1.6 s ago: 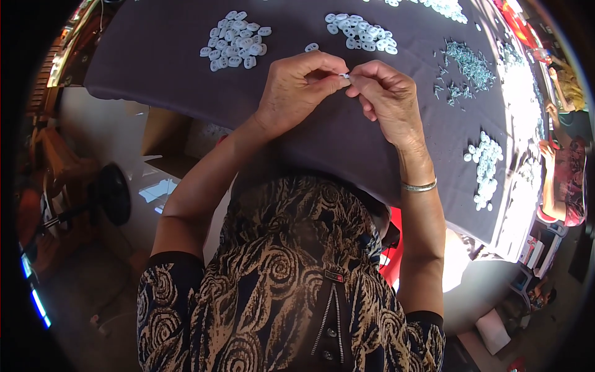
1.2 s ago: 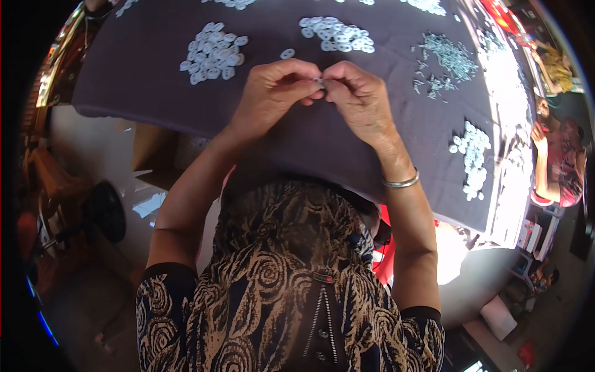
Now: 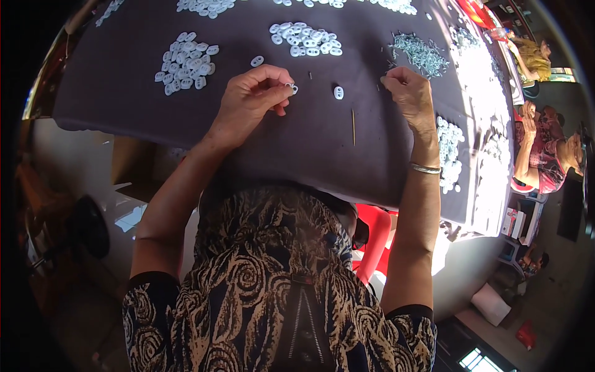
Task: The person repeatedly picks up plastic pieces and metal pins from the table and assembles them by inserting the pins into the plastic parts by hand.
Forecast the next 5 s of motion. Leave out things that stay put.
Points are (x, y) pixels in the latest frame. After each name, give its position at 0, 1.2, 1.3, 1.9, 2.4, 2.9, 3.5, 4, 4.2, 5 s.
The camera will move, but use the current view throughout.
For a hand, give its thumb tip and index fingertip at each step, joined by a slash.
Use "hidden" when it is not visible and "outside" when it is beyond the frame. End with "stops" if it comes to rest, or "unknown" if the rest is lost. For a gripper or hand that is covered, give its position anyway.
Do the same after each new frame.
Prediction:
left hand: (292, 90)/(293, 86) (300, 89)/(298, 69) (300, 88)/(297, 69) (300, 89)/(299, 68) (299, 90)/(297, 68) (298, 92)/(294, 65) (297, 93)/(291, 68) (299, 91)/(295, 68) (300, 91)/(297, 69) (302, 91)/(300, 73)
right hand: (386, 78)/(387, 78) (305, 71)/(301, 72) (306, 72)/(302, 73) unknown

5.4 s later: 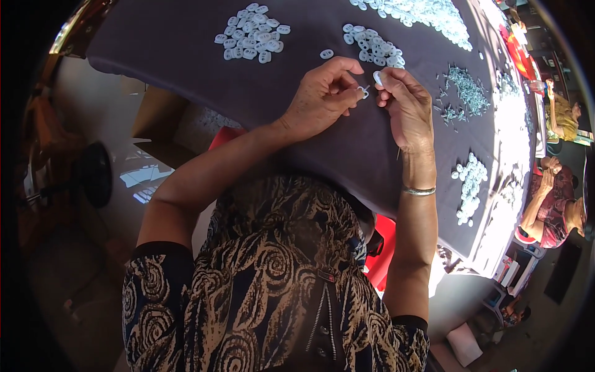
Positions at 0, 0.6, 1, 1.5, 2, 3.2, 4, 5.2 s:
white oval plastic shell: (377, 79) (370, 83) (367, 84) (362, 88) (364, 90) (360, 102) hidden hidden
left hand: (361, 93)/(363, 74) (360, 94)/(361, 75) (360, 94)/(361, 74) (361, 94)/(362, 73) (361, 94)/(362, 79) (357, 101)/(370, 87) (352, 98)/(374, 90) (331, 68)/(333, 63)
right hand: (384, 76)/(378, 72) (376, 80)/(371, 76) (373, 83)/(370, 78) (368, 86)/(367, 84) (361, 102)/(363, 90) (342, 114)/(361, 99) (341, 108)/(355, 106) (373, 73)/(374, 69)

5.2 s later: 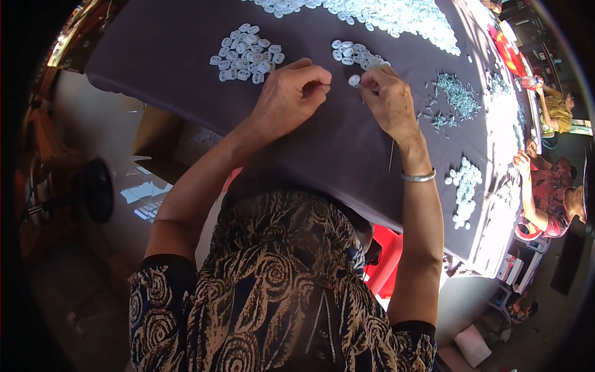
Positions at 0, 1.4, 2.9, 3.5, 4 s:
white oval plastic shell: (354, 81) hidden (323, 124) stops
left hand: (323, 85)/(325, 81) (347, 116)/(360, 85) (345, 102)/(347, 82) stops
right hand: (364, 87)/(366, 83) (359, 111)/(357, 110) (401, 95)/(397, 94) (369, 108)/(371, 108) (359, 96)/(355, 92)

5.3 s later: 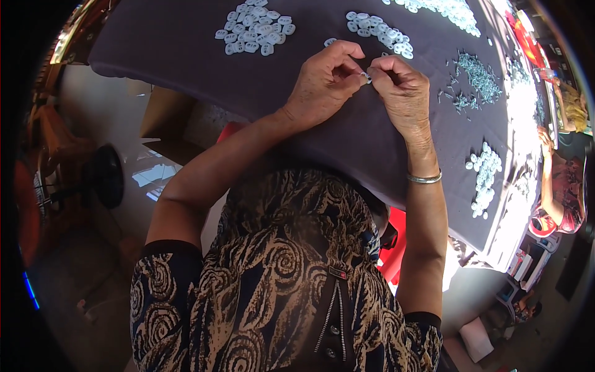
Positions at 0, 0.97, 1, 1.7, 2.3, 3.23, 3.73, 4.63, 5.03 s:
small metal pin: hidden hidden hidden (342, 34) (364, 58) (369, 78) hidden hidden hidden
small white two-hole plastic insert: (367, 78) (360, 66) (361, 65) (341, 42) (361, 67) (367, 84) (366, 83) (364, 82) hidden
white oval plastic shell: (339, 97) (339, 97) (339, 97) (340, 95) (382, 73) (375, 70) (371, 74) (366, 76) (367, 76)
left hand: (364, 80)/(364, 56) (358, 69)/(359, 44) (357, 67)/(359, 43) (338, 45)/(333, 22) (357, 68)/(355, 47) (362, 83)/(366, 60) unknown
right hand: (373, 69)/(370, 68) (371, 66)/(370, 64) (372, 67)/(370, 64) (337, 99)/(350, 93) (386, 74)/(378, 69) (382, 69)/(375, 63) (379, 71)/(371, 65) (372, 81)/(365, 74) (365, 89)/(364, 71)

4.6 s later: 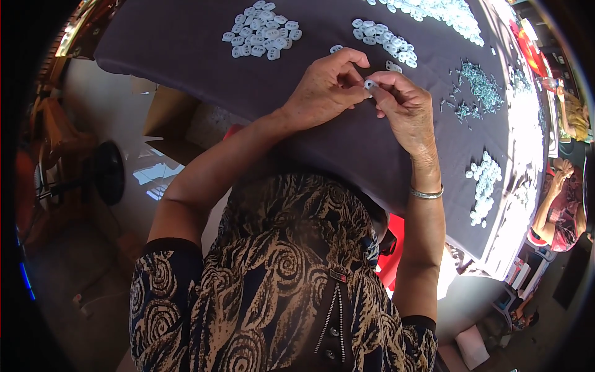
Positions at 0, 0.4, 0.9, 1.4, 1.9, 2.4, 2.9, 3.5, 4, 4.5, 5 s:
white oval plastic shell: (370, 85) (371, 85) (374, 88) (372, 99) hidden hidden hidden hidden hidden hidden hidden
white oval plastic shell: (394, 68) (394, 68) (394, 68) (394, 68) (394, 68) (394, 68) (394, 68) (397, 67) (402, 77) (409, 91) (409, 91)
left hand: (366, 92)/(370, 68) (368, 89)/(368, 74) (370, 86)/(371, 74) (369, 92)/(377, 76) (362, 92)/(384, 82) (358, 88)/(383, 78) (359, 84)/(381, 75) (290, 24)/(291, 16) (333, 58)/(337, 53) (338, 66)/(342, 61) (341, 71)/(348, 66)
right hand: (376, 89)/(369, 82) (369, 97)/(368, 79) (368, 93)/(372, 80) (355, 104)/(371, 91) (355, 101)/(370, 100) (351, 100)/(369, 99) (349, 98)/(369, 95) (398, 70)/(399, 62) (404, 89)/(403, 80) (426, 85)/(425, 82) (392, 89)/(399, 87)

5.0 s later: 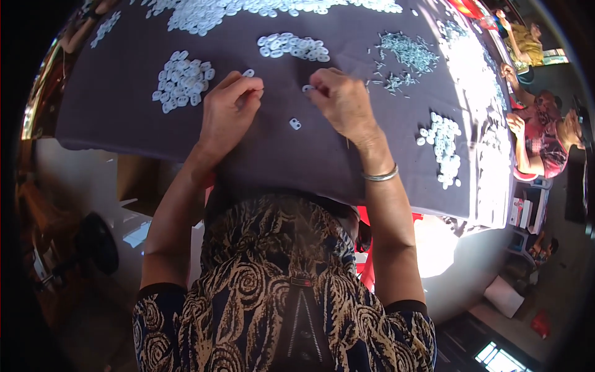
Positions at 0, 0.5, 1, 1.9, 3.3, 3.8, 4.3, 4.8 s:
small white two-hole plastic insert: (295, 124) (295, 124) (290, 120) (286, 107) (294, 103) (294, 104) (296, 105) (297, 109)
left hand: (258, 93)/(261, 86) (261, 87)/(260, 82) (276, 101)/(279, 94) (282, 108)/(284, 85) (292, 106)/(291, 78) (291, 106)/(288, 78) stops
right hand: (314, 90)/(319, 85) (315, 103)/(317, 99) (298, 117)/(302, 112) (311, 97)/(310, 93) (301, 90)/(295, 91) (299, 93)/(295, 93) (300, 97)/(296, 98) (302, 99)/(298, 101)

